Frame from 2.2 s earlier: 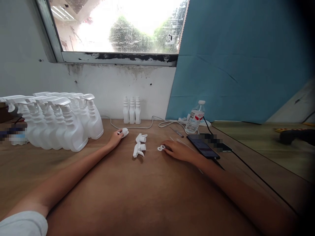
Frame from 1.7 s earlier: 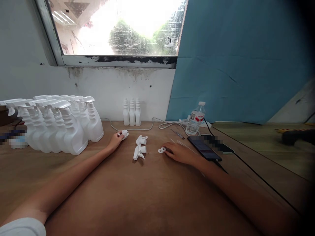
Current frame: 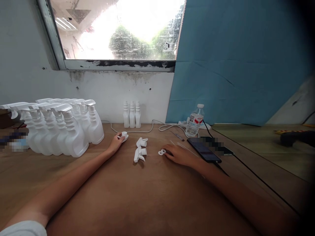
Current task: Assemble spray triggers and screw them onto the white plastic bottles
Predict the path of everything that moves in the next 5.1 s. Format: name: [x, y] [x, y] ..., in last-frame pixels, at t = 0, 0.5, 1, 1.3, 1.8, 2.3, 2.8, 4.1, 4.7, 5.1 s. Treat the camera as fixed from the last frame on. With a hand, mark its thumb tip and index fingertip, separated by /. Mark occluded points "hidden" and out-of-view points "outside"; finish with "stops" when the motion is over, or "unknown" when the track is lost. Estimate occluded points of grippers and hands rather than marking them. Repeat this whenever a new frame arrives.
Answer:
white spray trigger head: [124, 136] [123, 136] [149, 157] [152, 170] [152, 174] [152, 177] stops
small white ring gasket: [163, 151] [163, 151] [164, 149] [160, 163] [154, 169] hidden hidden hidden hidden hidden
thin translucent dip tube: hidden hidden hidden [190, 153] [190, 153] [190, 153] [190, 153] [180, 151] [173, 139] [173, 139]
left hand: [125, 136]/[124, 134] [125, 135]/[123, 133] [149, 160]/[150, 153] [152, 173]/[157, 169] [155, 180]/[157, 169] [152, 180]/[155, 175] [152, 180]/[152, 176] [152, 181]/[151, 175] [152, 182]/[157, 172] [153, 182]/[157, 172]
right hand: [165, 153]/[163, 152] [165, 153]/[162, 152] [166, 151]/[163, 149] [162, 168]/[159, 163] [158, 175]/[156, 168] [160, 177]/[158, 176] [158, 177]/[152, 171] [182, 156]/[186, 162] [161, 160]/[158, 160] [160, 159]/[158, 161]

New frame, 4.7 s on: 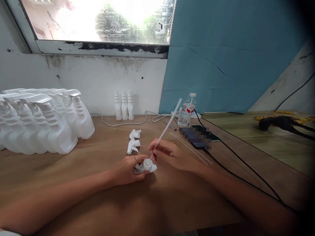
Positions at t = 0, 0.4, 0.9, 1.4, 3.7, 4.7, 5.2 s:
white spray trigger head: [147, 167] [147, 168] [147, 167] [147, 167] [188, 129] [201, 127] [206, 121]
thin translucent dip tube: [166, 128] [166, 129] [165, 129] [161, 130] [163, 124] [158, 122] [175, 122]
white plastic bottle: [118, 108] [118, 108] [118, 108] [118, 108] [117, 107] [121, 116] [142, 122]
left hand: [146, 172]/[151, 163] [146, 173]/[151, 163] [147, 173]/[151, 162] [147, 173]/[152, 163] [120, 110]/[117, 108] [113, 122]/[115, 113] [130, 127]/[133, 117]
right hand: [154, 151]/[151, 151] [153, 151]/[151, 152] [153, 151]/[151, 153] [152, 155]/[150, 157] [179, 131]/[183, 125] [189, 132]/[192, 127] [188, 129]/[194, 119]

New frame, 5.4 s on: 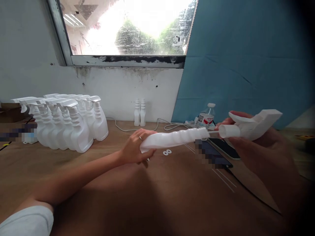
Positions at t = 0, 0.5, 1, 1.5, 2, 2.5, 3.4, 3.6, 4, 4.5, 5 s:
white spray trigger head: [252, 125] [191, 122] [184, 125] [186, 127] [186, 128] [187, 129] [187, 130] [186, 128] [189, 129] [188, 130] [187, 127]
white plastic bottle: [170, 140] [174, 165] [171, 171] [175, 173] [175, 176] [174, 176] [173, 175] [174, 174] [176, 174] stops
left hand: [155, 150]/[158, 135] [167, 179]/[165, 160] [189, 121]/[184, 112] [192, 127]/[189, 121] [193, 127]/[191, 121] [193, 128]/[191, 123] [192, 128]/[190, 124] [191, 129]/[189, 124] [193, 129]/[189, 124] [193, 129]/[190, 124] [158, 129]/[163, 126]
right hand: [227, 136]/[233, 119] [194, 135]/[185, 120] [183, 140]/[177, 126] [184, 142]/[177, 136] [191, 145]/[174, 156] [193, 142]/[174, 148] [190, 146]/[179, 157] [192, 141]/[179, 151] [189, 144]/[177, 148] [183, 144]/[176, 150] [178, 148]/[171, 148]

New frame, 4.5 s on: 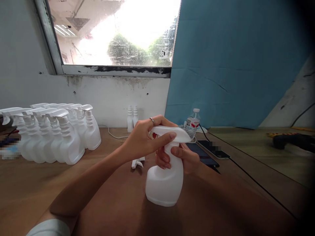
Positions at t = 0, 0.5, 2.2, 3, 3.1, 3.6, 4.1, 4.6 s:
white spray trigger head: [173, 136] [171, 134] [70, 117] stops
white spray trigger head: [137, 163] [137, 163] [137, 163] [138, 159] [138, 159] [139, 164] [148, 180] [146, 188]
small white ring gasket: hidden hidden [160, 158] [160, 156] [161, 157] [162, 164] [157, 170] [151, 179]
white plastic bottle: [165, 180] [165, 179] [80, 144] stops
left hand: [177, 135]/[175, 131] [148, 137]/[153, 133] [80, 153]/[70, 144] [138, 170]/[142, 159] [137, 170]/[141, 162] [136, 174]/[138, 168] [143, 186]/[144, 182] [141, 191]/[144, 189]
right hand: [170, 149]/[165, 155] [166, 153]/[161, 153] [186, 145]/[193, 119] [167, 164]/[156, 161] [165, 163]/[157, 163] [164, 165]/[159, 165] [162, 170]/[158, 171] [160, 184]/[152, 183]

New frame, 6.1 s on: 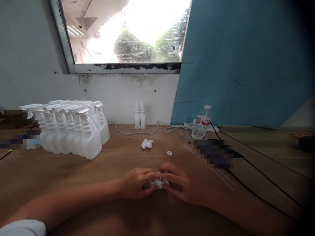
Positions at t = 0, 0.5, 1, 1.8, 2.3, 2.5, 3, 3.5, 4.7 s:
white spray trigger head: [158, 182] [157, 181] [160, 180] [158, 181] [158, 180] [158, 181] [156, 180] [155, 181] [167, 157]
thin translucent dip tube: [212, 168] [212, 168] [209, 165] [189, 156] [187, 146] [186, 146] [176, 147] [169, 146] [143, 124]
left hand: [155, 189]/[161, 180] [156, 188]/[157, 180] [155, 186]/[157, 180] [154, 187]/[158, 178] [154, 188]/[160, 172] [154, 188]/[161, 172] [155, 188]/[161, 172] [155, 190]/[160, 174] [160, 157]/[161, 150]
right hand: [166, 185]/[159, 182] [187, 155]/[189, 159] [206, 167]/[214, 170] [194, 164]/[195, 163] [170, 160]/[168, 162] [169, 162]/[167, 164] [162, 170]/[161, 173] [157, 172]/[164, 175] [171, 160]/[171, 157]

